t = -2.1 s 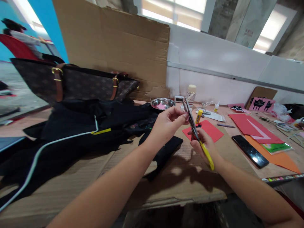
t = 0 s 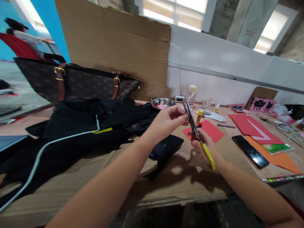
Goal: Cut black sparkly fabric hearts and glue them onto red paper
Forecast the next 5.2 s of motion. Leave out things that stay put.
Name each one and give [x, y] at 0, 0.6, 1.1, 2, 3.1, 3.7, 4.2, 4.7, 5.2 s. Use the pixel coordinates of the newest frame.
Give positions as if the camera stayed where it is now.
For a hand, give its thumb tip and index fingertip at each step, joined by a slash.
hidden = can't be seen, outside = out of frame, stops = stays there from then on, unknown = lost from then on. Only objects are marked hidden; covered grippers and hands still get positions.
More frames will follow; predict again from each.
left hand: [193, 118]/[184, 118] [194, 117]/[184, 118] [193, 118]/[183, 119] [192, 119]/[183, 120] [195, 119]/[191, 119] [195, 115]/[185, 118] stops
right hand: [189, 140]/[189, 136] [189, 141]/[189, 136] [189, 141]/[188, 136] [190, 142]/[187, 137] [192, 135]/[192, 131] [190, 139]/[189, 134] stops

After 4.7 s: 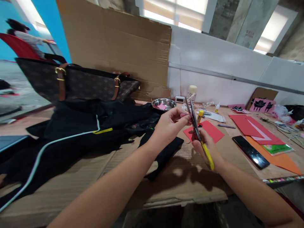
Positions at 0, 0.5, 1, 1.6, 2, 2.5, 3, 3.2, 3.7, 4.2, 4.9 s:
left hand: [195, 117]/[185, 119] [195, 116]/[184, 119] [196, 116]/[186, 119] [197, 117]/[187, 120] [197, 116]/[187, 120] [196, 117]/[185, 119] [196, 117]/[186, 120] [196, 117]/[186, 120] [195, 114]/[190, 114] [193, 114]/[189, 114] [191, 116]/[185, 115]

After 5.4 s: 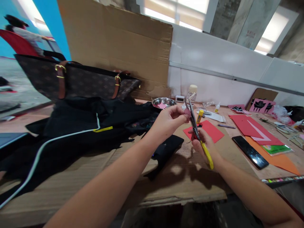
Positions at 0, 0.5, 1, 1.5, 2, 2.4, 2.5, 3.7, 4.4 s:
scissors with yellow and red handles: [196, 131] [196, 131] [198, 130] [202, 131] [212, 131] [224, 133] [224, 131] stops
small pink template with black fabric piece: [187, 113] [187, 114] [188, 113] [174, 106] [182, 135] hidden hidden hidden hidden
left hand: [193, 116]/[186, 117] [193, 116]/[185, 117] [193, 116]/[185, 117] [177, 105]/[174, 109] [184, 137]/[183, 138] [178, 131]/[178, 132] [182, 132]/[183, 132] [185, 133]/[185, 136] [185, 133]/[185, 136]
right hand: [190, 140]/[189, 134] [190, 140]/[190, 135] [191, 139]/[190, 134] [199, 136]/[199, 129] [216, 136]/[209, 129] [227, 137]/[223, 130] [227, 137]/[224, 130] [213, 205]/[188, 181] [206, 142]/[201, 131]

